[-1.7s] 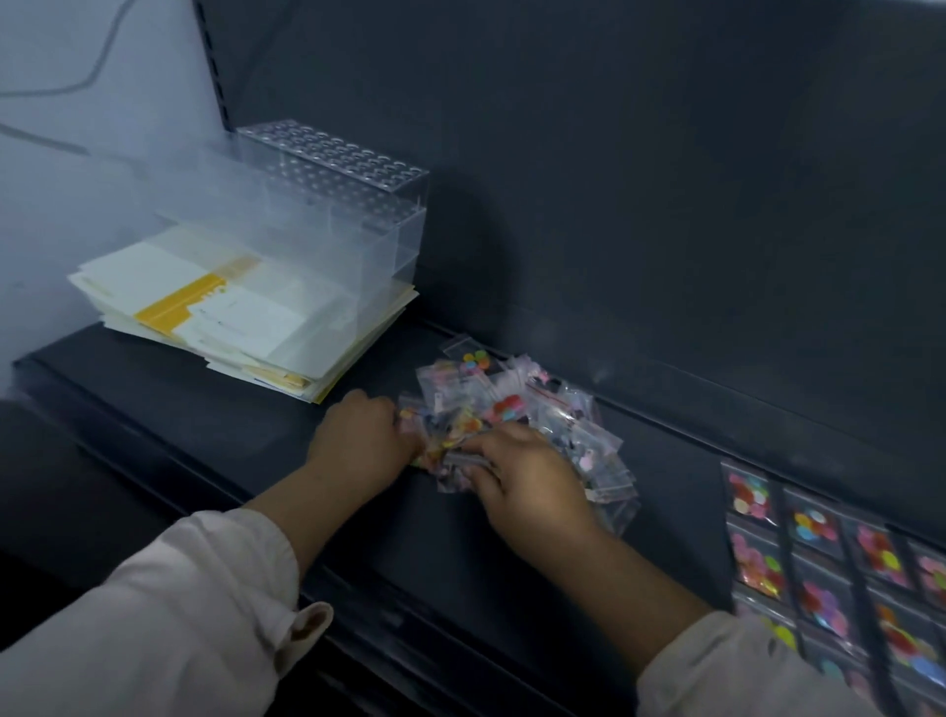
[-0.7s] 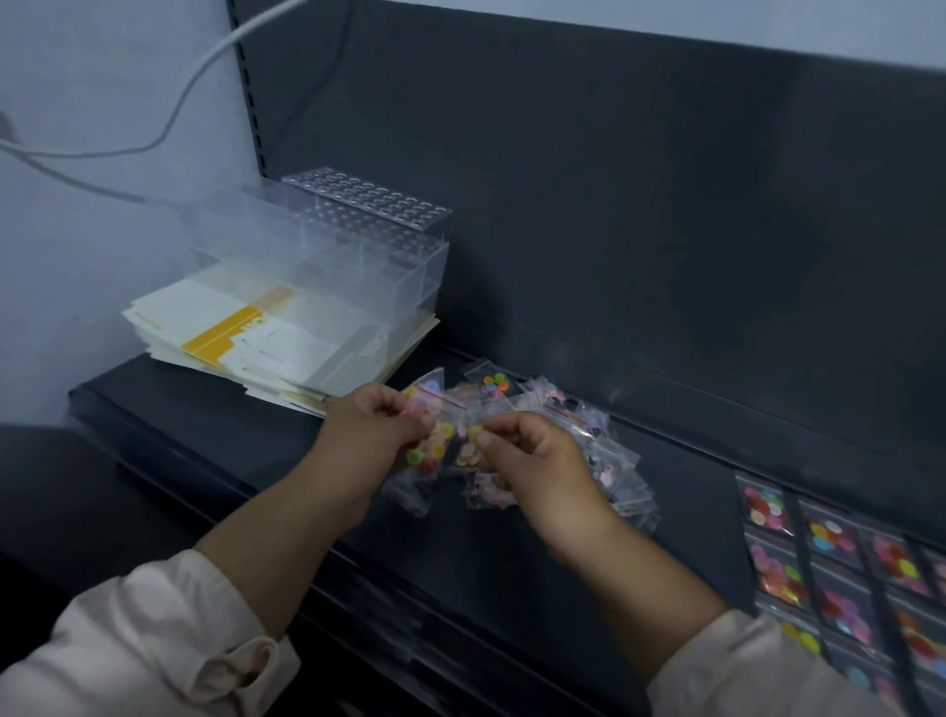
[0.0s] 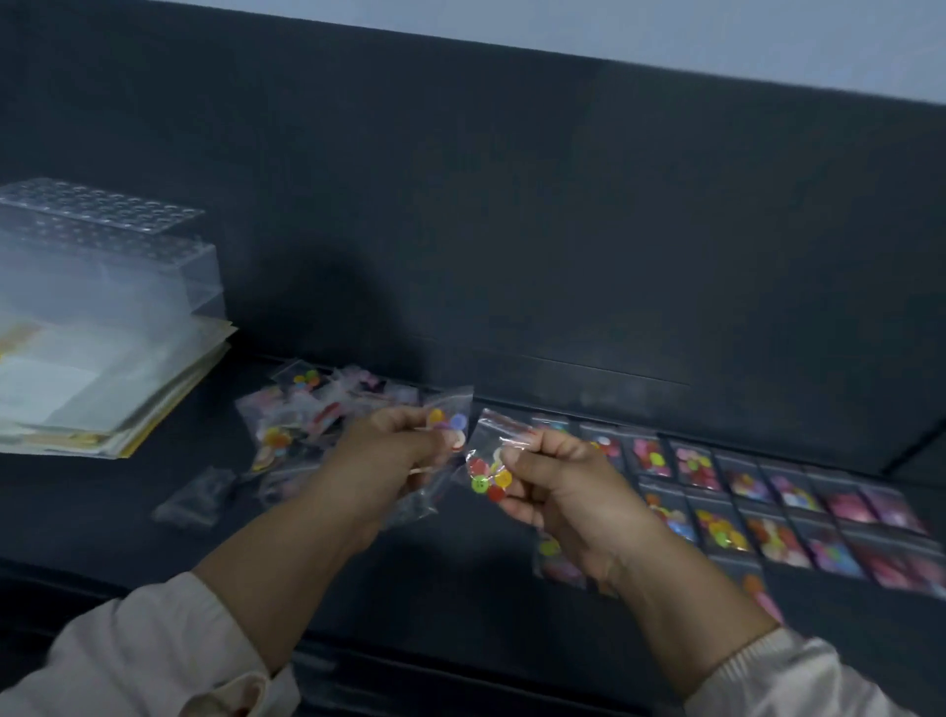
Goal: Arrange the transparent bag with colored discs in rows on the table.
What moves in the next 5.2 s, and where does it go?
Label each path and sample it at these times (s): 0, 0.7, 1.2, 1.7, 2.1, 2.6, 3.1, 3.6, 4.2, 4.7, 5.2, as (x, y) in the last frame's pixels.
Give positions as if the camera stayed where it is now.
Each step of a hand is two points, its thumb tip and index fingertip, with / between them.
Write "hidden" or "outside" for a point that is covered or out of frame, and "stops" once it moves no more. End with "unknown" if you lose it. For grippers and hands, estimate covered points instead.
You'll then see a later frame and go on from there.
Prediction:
clear bag of colored buttons: (494, 457) (811, 537) (895, 606) (843, 619) (782, 609) (745, 598) (745, 598) (745, 598) (745, 598) (745, 598) hidden
clear bag of colored buttons: (448, 418) (779, 526) (829, 552) (817, 549) (806, 551) (839, 568) (903, 627) (881, 635) (867, 623) hidden hidden
left hand: (457, 437)/(451, 422) (800, 569)/(782, 555) (807, 542)/(825, 563) (798, 541)/(812, 555) (792, 541)/(798, 554) (815, 557)/(836, 575) (858, 591)/(861, 593) (840, 619)/(839, 629) (831, 616)/(823, 608) (741, 570)/(733, 543) (475, 499)/(467, 461)
right hand: (496, 458)/(500, 452) (804, 515)/(844, 520) (880, 585)/(915, 592) (891, 622)/(859, 580) (832, 634)/(813, 625) (860, 597)/(861, 612) (911, 623)/(897, 596) (900, 638)/(874, 629) (890, 622)/(861, 612) (819, 572)/(792, 535) (530, 504)/(515, 444)

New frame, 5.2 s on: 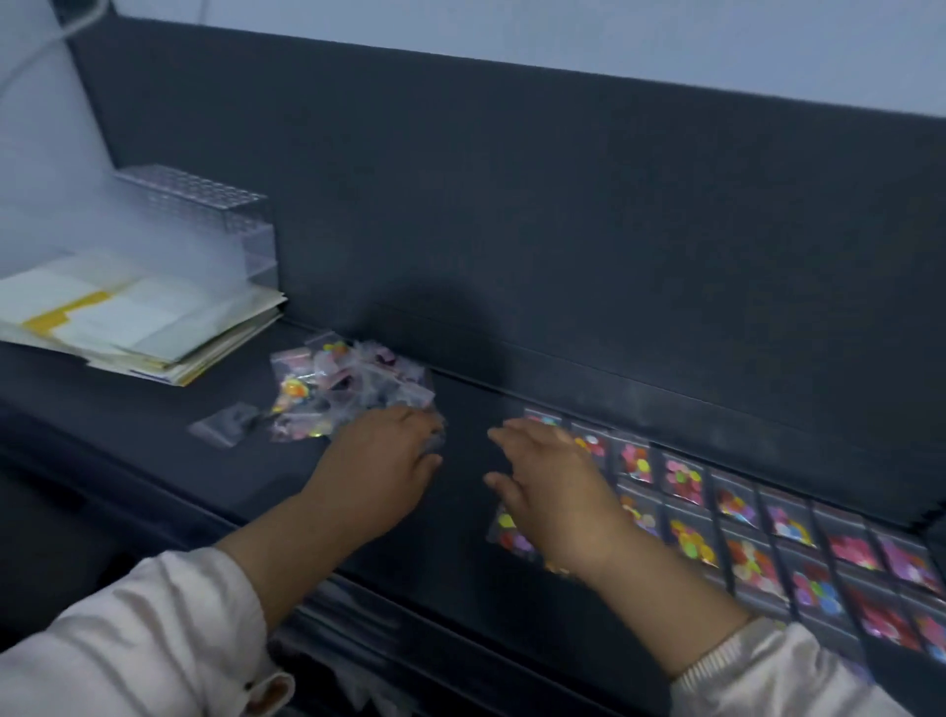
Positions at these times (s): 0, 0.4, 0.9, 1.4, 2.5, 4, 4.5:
clear bag of colored buttons: hidden hidden (281, 389) (286, 391) (376, 323) (887, 608) outside
clear bag of colored buttons: hidden hidden (292, 357) (294, 356) (352, 331) (844, 564) (930, 619)
left hand: (437, 454)/(439, 423) (293, 387)/(297, 366) (283, 359)/(276, 343) (278, 353)/(275, 349) (348, 308)/(340, 309) (849, 575)/(858, 538) (944, 630)/outside
right hand: (483, 466)/(483, 414) (348, 410)/(355, 385) (290, 379)/(291, 378) (299, 382)/(291, 381) (373, 338)/(385, 327) (901, 610)/(913, 592) outside

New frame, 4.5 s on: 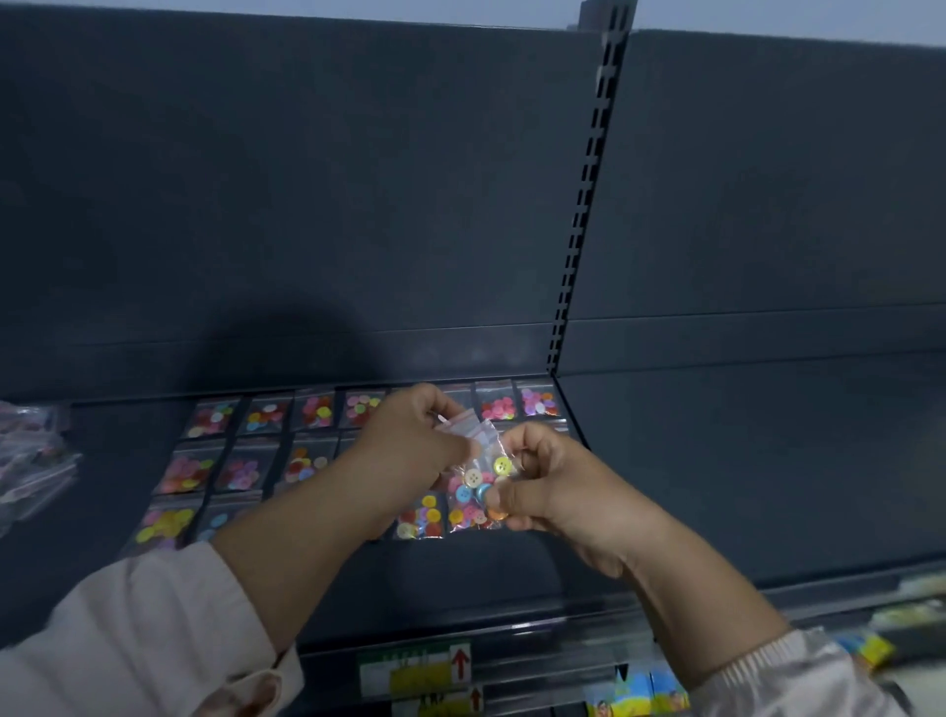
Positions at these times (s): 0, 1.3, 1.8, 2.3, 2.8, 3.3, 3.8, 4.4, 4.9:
clear bag of colored buttons: (485, 470) (524, 513) (515, 505) (520, 506) stops
clear bag of colored buttons: (460, 444) (428, 475) (441, 482) (523, 482) (521, 463) (531, 458) (577, 487) (569, 502) (559, 502)
left hand: (474, 447)/(467, 425) (421, 447)/(420, 449) (437, 446)/(437, 448) (513, 454)/(508, 454) (510, 456)/(521, 455) (525, 448)/(525, 456) (505, 465)/(507, 476) (463, 500)/(471, 504) (446, 484)/(458, 480)
right hand: (481, 503)/(487, 464) (539, 517)/(527, 521) (526, 501)/(516, 506) (523, 487)/(534, 479) (572, 492)/(582, 476) (561, 479)/(566, 487) (586, 493)/(593, 483) (573, 506)/(565, 514) (562, 477)/(546, 465)

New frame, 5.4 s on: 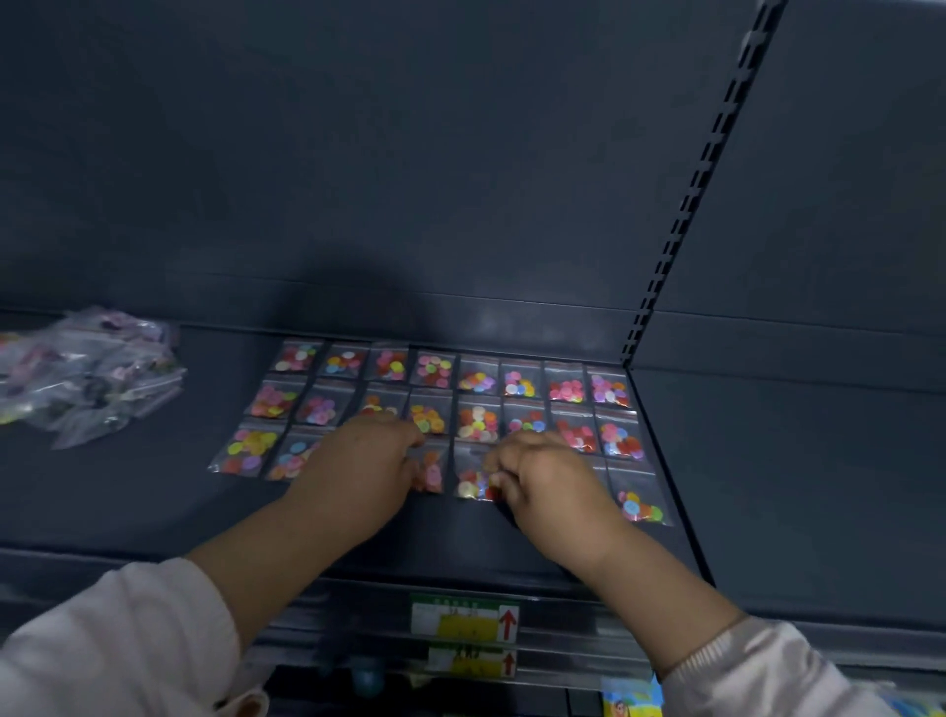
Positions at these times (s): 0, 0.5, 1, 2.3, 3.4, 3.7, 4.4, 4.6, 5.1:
clear bag of pink, red and blue buttons: hidden hidden hidden outside outside (9, 311) (218, 438) (189, 488) (172, 514)
clear bag of colored buttons: hidden hidden hidden outside outside outside (107, 364) (117, 380) (124, 403)
left hand: (411, 450)/(422, 437) (393, 449)/(397, 440) (333, 421)/(346, 406) outside outside outside (122, 361)/(112, 345) (130, 376)/(118, 362) (136, 397)/(130, 385)
right hand: (501, 467)/(487, 470) (466, 478)/(457, 485) (414, 428)/(404, 425) (23, 344)/(41, 351) (5, 303)/outside (33, 310)/(22, 298) (232, 423)/(221, 421) (210, 468)/(201, 465) (217, 495)/(179, 484)

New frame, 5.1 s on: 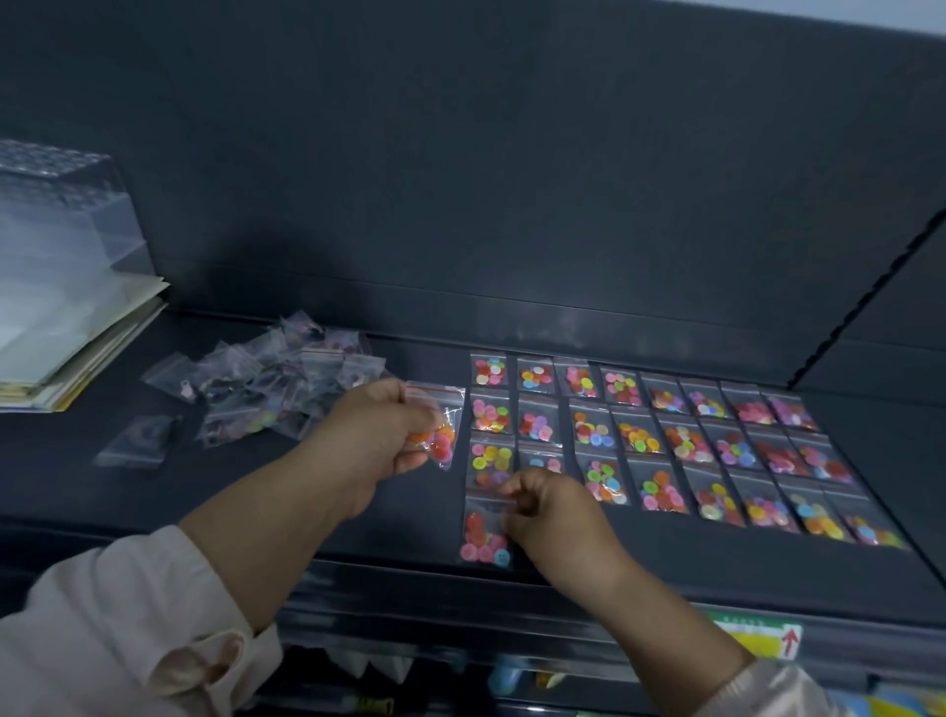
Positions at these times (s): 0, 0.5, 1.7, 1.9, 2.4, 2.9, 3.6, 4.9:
clear bag of colored buttons: (433, 424) (524, 432) (614, 432) (623, 435) (612, 457) (556, 541) (555, 544) hidden
left hand: (439, 419)/(440, 408) (533, 429)/(520, 422) (607, 443)/(604, 444) (614, 444)/(613, 455) (613, 457)/(602, 459) (509, 518)/(517, 516) (501, 520)/(506, 521) (284, 366)/(287, 363)
right hand: (505, 513)/(493, 504) (528, 405)/(528, 419) (603, 430)/(616, 437) (619, 427)/(625, 437) (618, 435)/(627, 449) (584, 518)/(578, 501) (555, 534)/(545, 543) (275, 391)/(273, 399)

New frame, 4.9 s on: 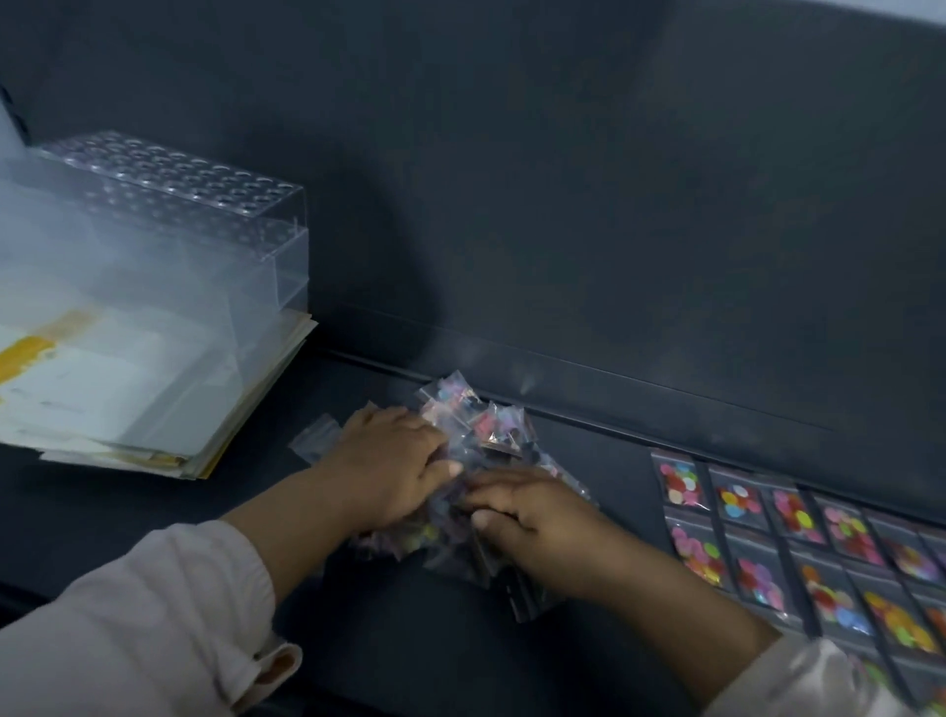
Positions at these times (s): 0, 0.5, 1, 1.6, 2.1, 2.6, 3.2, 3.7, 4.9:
clear bag of colored buttons: (501, 427) (501, 427) (496, 425) (487, 419) (524, 417) (654, 498) outside outside outside
clear bag of mostly pink buttons: (451, 396) (458, 395) (461, 395) (449, 381) (470, 370) (581, 457) (882, 653) outside outside
left hand: (457, 457)/(446, 442) (442, 376)/(429, 385) (444, 399)/(443, 389) (442, 400)/(441, 397) (460, 391)/(464, 389) (565, 491)/(566, 476) (856, 658)/(889, 664) outside outside
right hand: (467, 509)/(449, 505) (525, 421)/(526, 399) (519, 423)/(516, 413) (508, 421)/(506, 419) (537, 404)/(547, 403) (660, 489)/(687, 488) outside outside outside

